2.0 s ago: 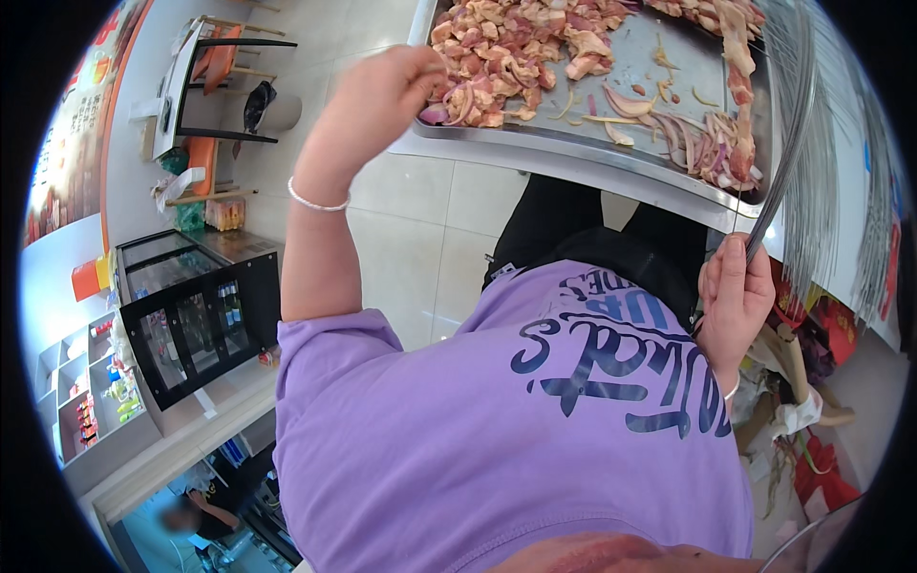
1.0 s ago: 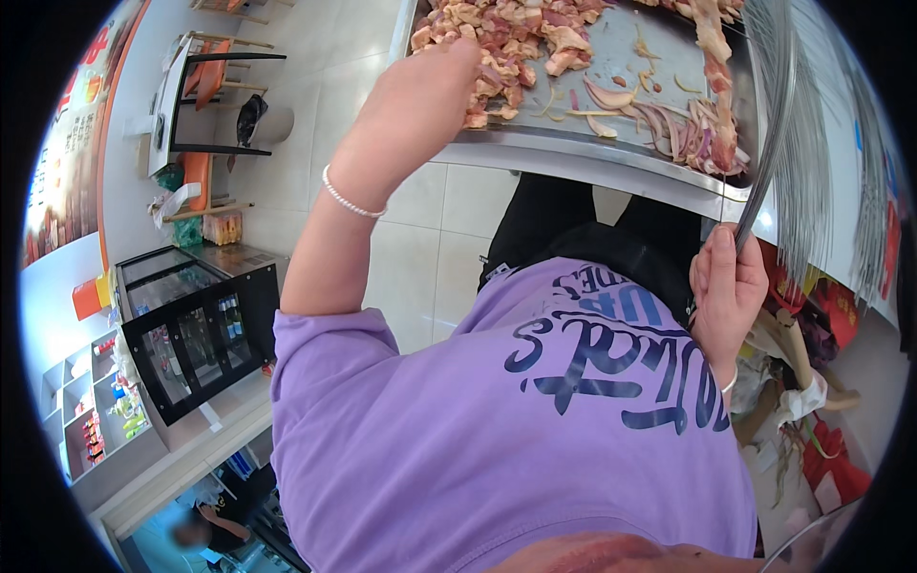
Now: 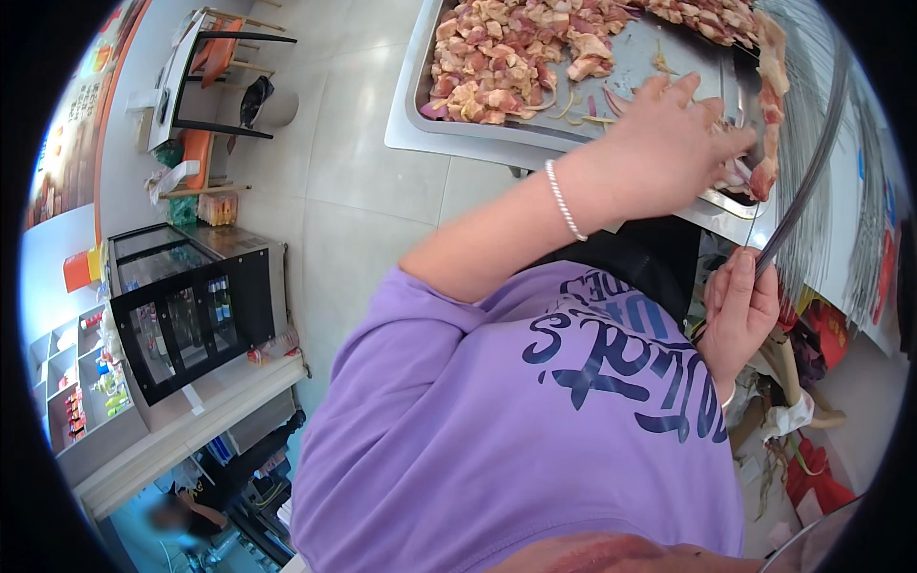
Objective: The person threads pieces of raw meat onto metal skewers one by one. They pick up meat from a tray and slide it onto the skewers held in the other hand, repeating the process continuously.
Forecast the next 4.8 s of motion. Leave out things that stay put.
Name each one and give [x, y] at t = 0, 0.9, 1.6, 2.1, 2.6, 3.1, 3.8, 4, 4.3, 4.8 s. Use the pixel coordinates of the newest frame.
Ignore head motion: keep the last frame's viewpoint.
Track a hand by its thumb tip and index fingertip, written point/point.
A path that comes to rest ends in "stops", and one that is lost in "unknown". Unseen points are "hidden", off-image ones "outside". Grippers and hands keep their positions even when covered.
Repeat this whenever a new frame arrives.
bundle of metal skewers: [822, 150] [787, 141] [793, 136] [777, 134] [791, 146] [801, 148] [755, 130] [746, 126] [708, 124] [711, 123]
metal skewer loaded with meat: [771, 112] [736, 98] [737, 93] [715, 89] [740, 97] [745, 100] [686, 94] [671, 91] [636, 103] [652, 102]
thin pale piece of raw meat: hidden hidden hidden hidden hidden hidden [454, 29] [449, 13] [480, 15] outside
red onion slice: [434, 110] [446, 105] [669, 128] [662, 129] [662, 129] [662, 129] [662, 129] [662, 129] hidden hidden
left hand: [723, 159]/[742, 139] [441, 100]/[428, 96] [635, 130]/[655, 125] [452, 99]/[450, 87] [517, 55]/[525, 47] [599, 69]/[614, 59] [442, 20]/[450, 15] [424, 2]/outside [460, 13]/[483, 3] [446, 9]/[465, 5]
right hand: [743, 256]/[732, 258] [729, 236]/[714, 239] [726, 243]/[716, 241] [716, 236]/[705, 236] [727, 244]/[715, 242] [731, 251]/[720, 250] [704, 237]/[695, 244] [697, 238]/[689, 245] [677, 236]/[670, 245] [685, 233]/[676, 241]

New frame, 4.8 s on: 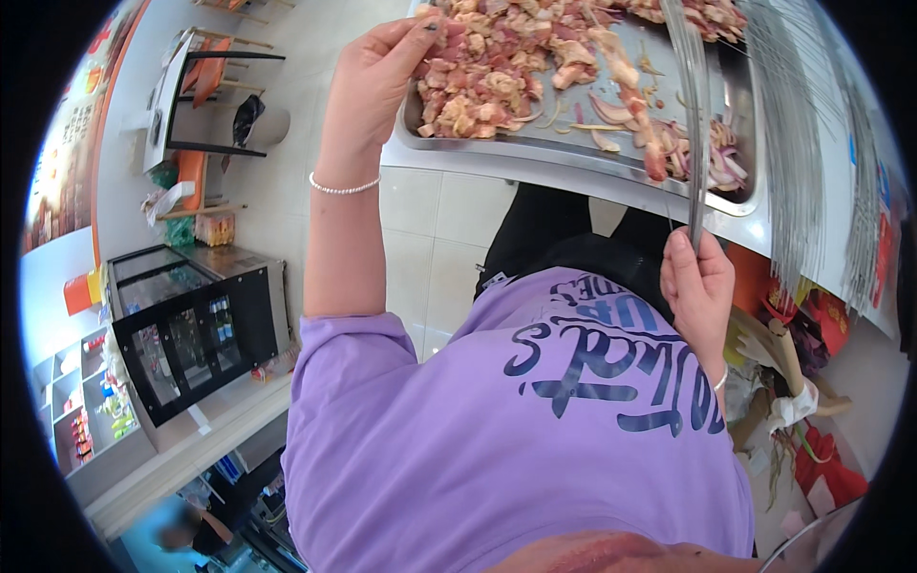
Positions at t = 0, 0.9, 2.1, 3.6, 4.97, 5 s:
bundle of metal skewers: [696, 122] [696, 123] [695, 124] [703, 125] [743, 137] [744, 134]
metal skewer loaded with meat: [636, 106] [632, 110] [628, 112] [637, 107] [682, 102] [689, 103]
left hand: [425, 28]/[444, 21] [420, 51]/[443, 37] [432, 45]/[447, 41] [433, 54]/[450, 37] [646, 145]/[647, 139] [663, 154]/[666, 149]
right hand: [676, 235]/[668, 244] [673, 236]/[666, 245] [671, 240]/[666, 250] [678, 240]/[671, 246] [705, 245]/[694, 252] [709, 245]/[698, 252]

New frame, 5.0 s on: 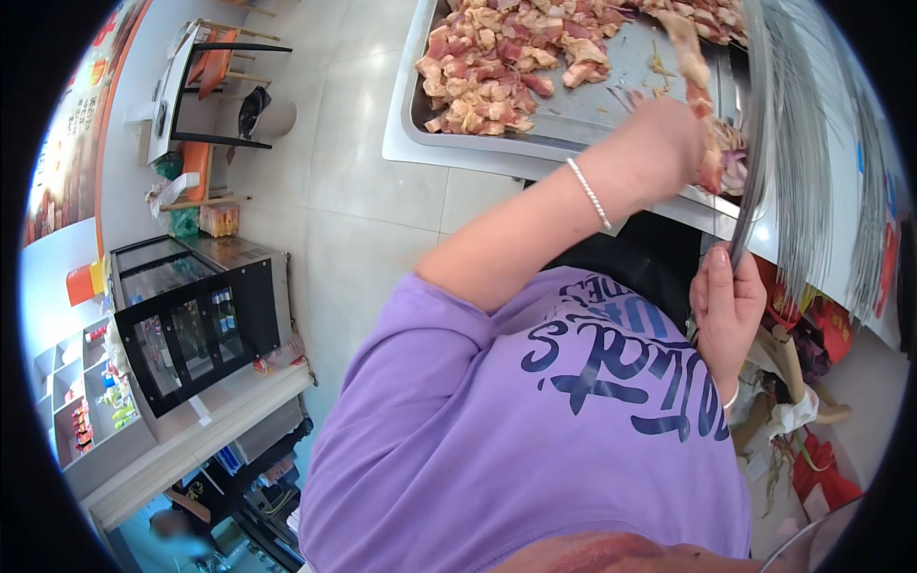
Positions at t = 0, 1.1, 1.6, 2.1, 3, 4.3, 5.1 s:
bundle of metal skewers: [757, 140] [739, 145] [682, 130] [682, 134] [701, 133] [818, 39] hidden
metal skewer loaded with meat: [702, 106] [671, 105] [610, 122] [618, 133] [621, 134] [742, 33] hidden
left hand: [674, 156]/[677, 151] [525, 84]/[534, 71] [501, 21]/[533, 12] [527, 20]/[560, 17] [532, 33]/[565, 36] [530, 33]/[565, 16] [420, 34]/[426, 25]
right hand: [717, 250]/[706, 257] [702, 246]/[695, 250] [672, 246]/[669, 260] [674, 249]/[671, 262] [671, 250]/[668, 257] [826, 144]/[839, 175] [877, 188]/[851, 164]

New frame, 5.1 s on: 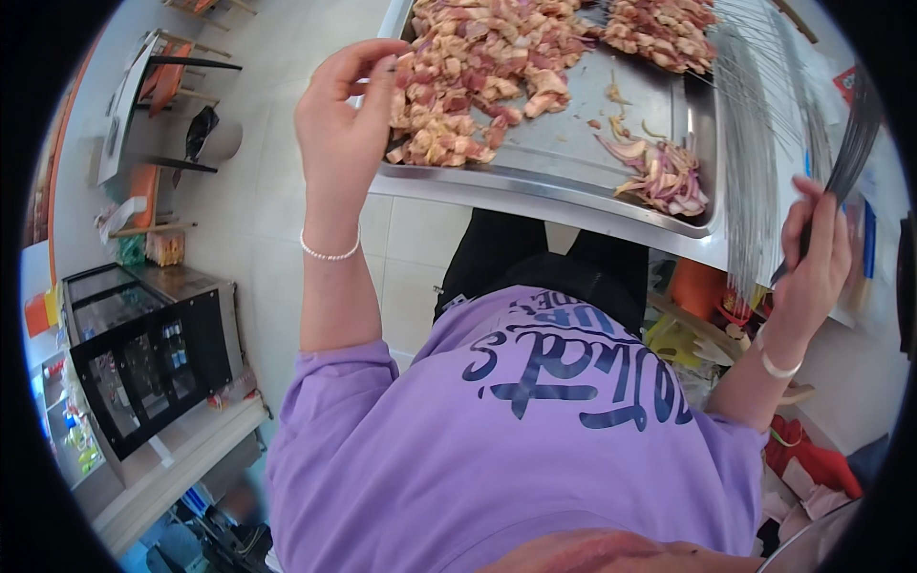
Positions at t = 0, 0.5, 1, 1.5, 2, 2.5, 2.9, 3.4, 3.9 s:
bundle of metal skewers: [851, 150] [716, 161] [704, 164] [690, 169] [673, 164] [668, 169] [630, 151] [639, 156] [647, 155]
single thin metal skewer: hidden [666, 133] [631, 163] [626, 162] [605, 162] [603, 164] [567, 162] [579, 164] [586, 169]
long fatty piece of raw meat: hidden hidden hidden hidden [501, 92] [514, 77] [491, 33] [488, 45] [487, 47]
left hand: [393, 62]/[399, 52] [520, 103]/[506, 96] [518, 97]/[502, 88] [493, 82]/[483, 71] [459, 39]/[446, 25] [505, 96]/[507, 80] [485, 42]/[517, 42] [494, 56]/[515, 48] [499, 63]/[520, 51]
right hand: [827, 197]/[801, 177] [696, 259]/[685, 269] [683, 264]/[674, 277] [659, 273]/[664, 289] [648, 274]/[655, 292] [645, 276]/[650, 293] [631, 264]/[629, 268] [638, 272]/[636, 276] [636, 271]/[635, 275]

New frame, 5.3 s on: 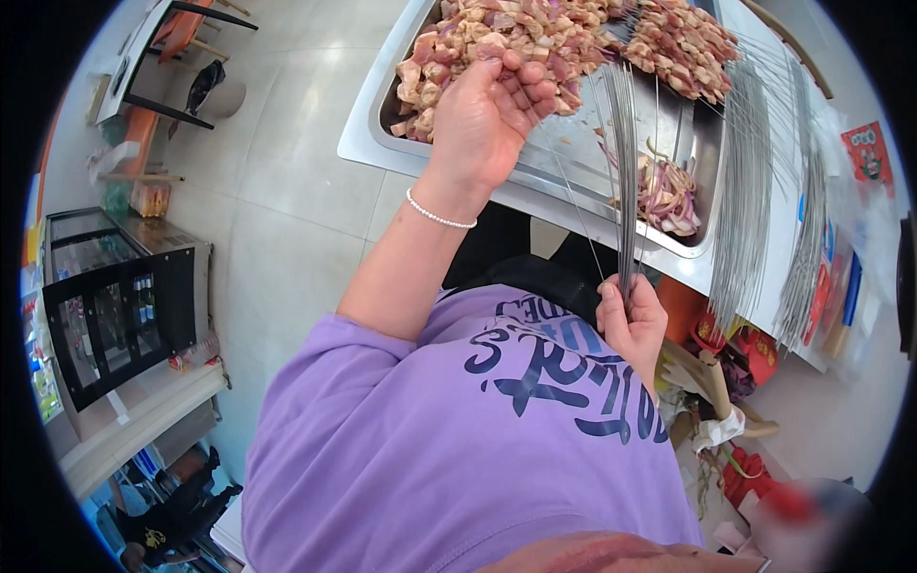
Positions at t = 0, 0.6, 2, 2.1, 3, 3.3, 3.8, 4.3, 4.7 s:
bundle of metal skewers: [626, 175] [623, 168] [625, 166] [629, 160] [677, 145] [659, 151] [652, 145] stops
single thin metal skewer: [567, 183] [563, 182] [569, 178] [571, 176] [617, 145] [603, 151] [590, 146] stops
long fatty piece of raw meat: [493, 50] [494, 49] [506, 52] [514, 51] [616, 136] [601, 147] [592, 152] stops
ragged piece of raw meat: hidden hidden hidden hidden hidden [414, 64] [452, 29] [490, 12] hidden
left hand: [499, 59]/[511, 65] [507, 65]/[516, 74] [504, 46]/[524, 65] [512, 49]/[532, 69] [500, 65]/[493, 28] [416, 66]/[409, 53] [438, 6]/[477, 8] [482, 16]/[490, 12] [432, 40]/[442, 28]
right hand: [606, 286]/[605, 290] [599, 280]/[598, 285] [595, 273]/[596, 276] [597, 271]/[596, 273] [631, 251]/[625, 251] [623, 256]/[617, 256] [620, 260]/[613, 264] stops

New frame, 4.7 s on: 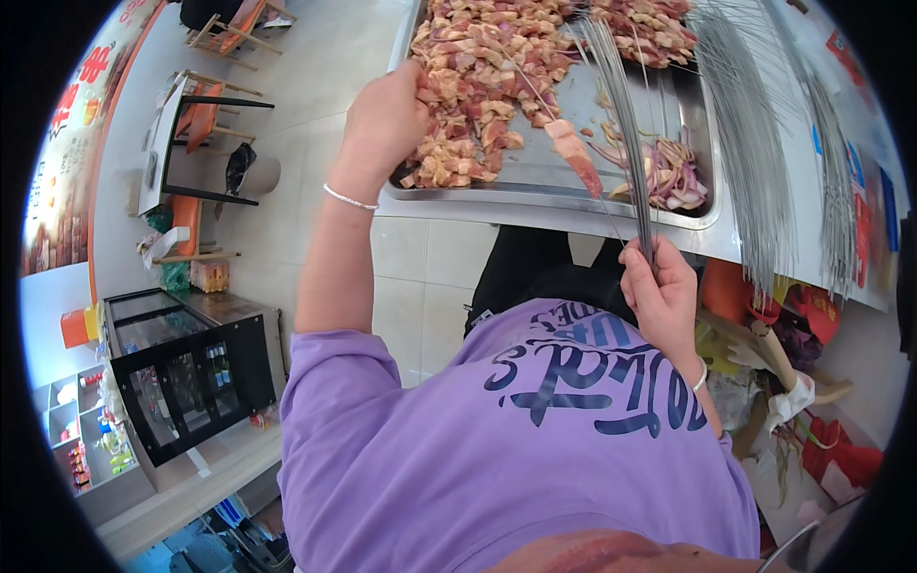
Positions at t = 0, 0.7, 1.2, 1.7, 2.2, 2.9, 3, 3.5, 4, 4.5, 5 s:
bundle of metal skewers: [628, 136] [622, 135] [627, 135] [625, 144] [639, 139] [647, 153] [646, 153] [636, 161] [636, 164] [636, 167] hidden
single thin metal skewer: [570, 150] [567, 157] [575, 155] [575, 165] [587, 162] [586, 174] [585, 175] [583, 181] [584, 187] [584, 193] hidden
long fatty piece of raw meat: [575, 155] [570, 161] [578, 161] [576, 168] [589, 165] [590, 180] [589, 180] [586, 185] [586, 192] [587, 198] hidden
small chunk of raw meat: hidden hidden hidden hidden [489, 82] [501, 82] [499, 82] [484, 95] [483, 93] [478, 100] [485, 101]
left hand: [412, 96]/[417, 82] [438, 79]/[450, 93] [478, 92]/[514, 104] [479, 91]/[502, 90] [477, 90]/[491, 87] [507, 92]/[525, 76] [503, 92]/[522, 76] [491, 91]/[511, 75] [493, 90]/[507, 82] [491, 97]/[505, 92] [509, 104]/[531, 101]
right hand: [630, 251]/[626, 255] [629, 253]/[626, 262] [633, 253]/[629, 259] [636, 257]/[632, 263] [645, 257]/[642, 263] [645, 269]/[643, 276] stops

